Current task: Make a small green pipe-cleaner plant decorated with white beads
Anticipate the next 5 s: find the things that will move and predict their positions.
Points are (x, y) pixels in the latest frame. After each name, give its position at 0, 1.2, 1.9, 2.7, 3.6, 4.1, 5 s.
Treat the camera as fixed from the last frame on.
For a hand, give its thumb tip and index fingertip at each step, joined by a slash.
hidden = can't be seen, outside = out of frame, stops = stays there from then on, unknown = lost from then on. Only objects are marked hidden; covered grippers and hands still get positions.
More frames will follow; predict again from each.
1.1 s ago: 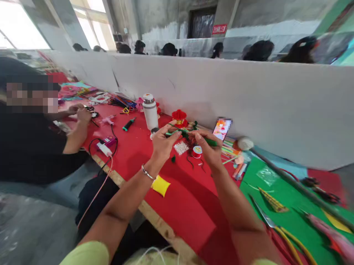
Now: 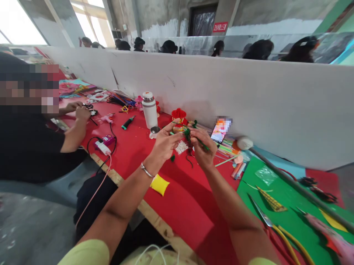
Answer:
green-handled craft hook: (203, 145) (212, 139) (201, 147) (211, 139) (202, 149) (209, 143) (212, 145)
small green plant piece: (186, 134) (186, 139) (184, 133) (185, 139) (185, 135) (186, 140) (180, 145)
left hand: (187, 134)/(182, 118) (186, 139)/(185, 127) (187, 134)/(184, 125) (184, 138)/(186, 132) (189, 133)/(187, 126) (186, 140)/(188, 132) (178, 146)/(187, 142)
right hand: (190, 140)/(190, 134) (200, 136)/(196, 138) (188, 144)/(185, 139) (200, 136)/(194, 137) (189, 142)/(189, 136) (194, 143)/(192, 138) (197, 148)/(194, 145)

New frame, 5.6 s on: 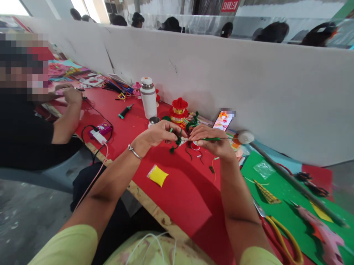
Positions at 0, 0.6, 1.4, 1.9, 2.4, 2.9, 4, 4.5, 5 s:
green-handled craft hook: (211, 139) (208, 135) (215, 132) (214, 132) (214, 132) (214, 133) (216, 133) (222, 129) (221, 123)
small green plant piece: (178, 139) (183, 136) (186, 132) (186, 132) (186, 133) (186, 134) (188, 128) (202, 116) (202, 116)
left hand: (177, 140)/(185, 137) (184, 139)/(184, 135) (185, 132)/(180, 136) (186, 132)/(180, 138) (185, 132)/(179, 138) (185, 132)/(183, 136) (189, 126)/(187, 130) (202, 113)/(200, 115) (202, 113)/(197, 115)
right hand: (195, 145)/(192, 142) (195, 136)/(190, 133) (202, 128)/(198, 129) (201, 128)/(197, 129) (201, 129)/(197, 130) (201, 130)/(197, 131) (205, 131)/(198, 129) (212, 124)/(205, 127) (212, 119)/(207, 118)

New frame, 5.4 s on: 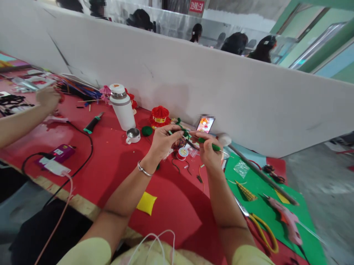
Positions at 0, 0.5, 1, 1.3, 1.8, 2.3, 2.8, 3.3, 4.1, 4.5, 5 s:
green-handled craft hook: (210, 144) (212, 147) (202, 148) (202, 149) (203, 147) (203, 147) (204, 146) (213, 147) (212, 145) (211, 145) (209, 148)
left hand: (184, 132)/(183, 131) (186, 134)/(185, 135) (187, 137)/(188, 136) (188, 138)/(190, 136) (186, 138)/(186, 141) (187, 139)/(187, 141) (187, 139)/(187, 141) (187, 137)/(185, 139) stops
right hand: (208, 140)/(196, 137) (205, 138)/(197, 140) (194, 140)/(190, 135) (194, 140)/(189, 135) (194, 140)/(191, 140) (193, 141)/(189, 139) (194, 139)/(191, 142) (215, 138)/(200, 134) (217, 144)/(201, 140) (213, 144)/(200, 140) (198, 145)/(197, 137)

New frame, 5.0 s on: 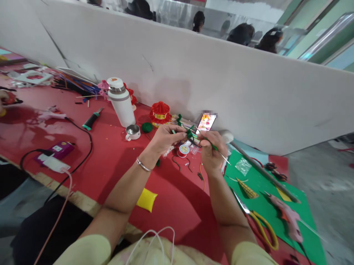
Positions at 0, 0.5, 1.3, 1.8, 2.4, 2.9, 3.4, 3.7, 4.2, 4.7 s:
green-handled craft hook: (212, 146) (202, 145) (203, 144) (203, 144) (191, 137) (189, 138) (191, 137) (191, 138) (185, 137) (176, 150)
small green plant piece: (189, 134) (189, 132) (183, 127) (187, 133) (180, 129) (175, 133) (177, 135) (177, 135) (174, 134) (181, 135)
left hand: (189, 135)/(186, 133) (191, 137)/(193, 128) (192, 132)/(191, 119) (191, 128)/(190, 129) (182, 122)/(182, 127) (182, 124)/(182, 126) (179, 126)/(176, 132) (178, 126)/(176, 129) (176, 125)/(175, 130) (182, 127)/(177, 135)
right hand: (201, 143)/(200, 134) (193, 139)/(192, 130) (192, 138)/(192, 133) (191, 139)/(191, 132) (199, 134)/(199, 130) (179, 139)/(184, 132) (182, 139)/(183, 130) (181, 140)/(186, 129) (185, 136)/(187, 130) (186, 135)/(188, 131)

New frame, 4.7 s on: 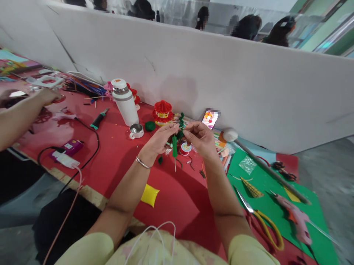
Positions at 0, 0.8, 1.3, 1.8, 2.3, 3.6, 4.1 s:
green-handled craft hook: (175, 146) (177, 145) (172, 149) (172, 151) (173, 146) (178, 146) (192, 139)
left hand: (181, 124)/(176, 132) (184, 132)/(176, 138) (184, 132)/(177, 137) (182, 131)/(174, 139) (183, 131)/(175, 137) (182, 127)/(173, 135) (180, 132)/(178, 130)
right hand: (184, 132)/(187, 129) (186, 133)/(187, 123) (189, 132)/(188, 123) (183, 131)/(184, 135) (188, 126)/(188, 137) (175, 140)/(175, 133) (183, 134)/(180, 135)

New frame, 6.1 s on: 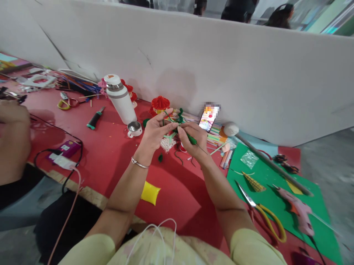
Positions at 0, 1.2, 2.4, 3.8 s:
green-handled craft hook: (190, 138) (196, 134) stops
left hand: (179, 123)/(175, 111) (174, 125)/(169, 106) (173, 125)/(168, 107) (170, 125)/(166, 106)
right hand: (180, 130)/(178, 137) (186, 124)/(179, 131) (187, 122)/(179, 126) (185, 124)/(178, 128)

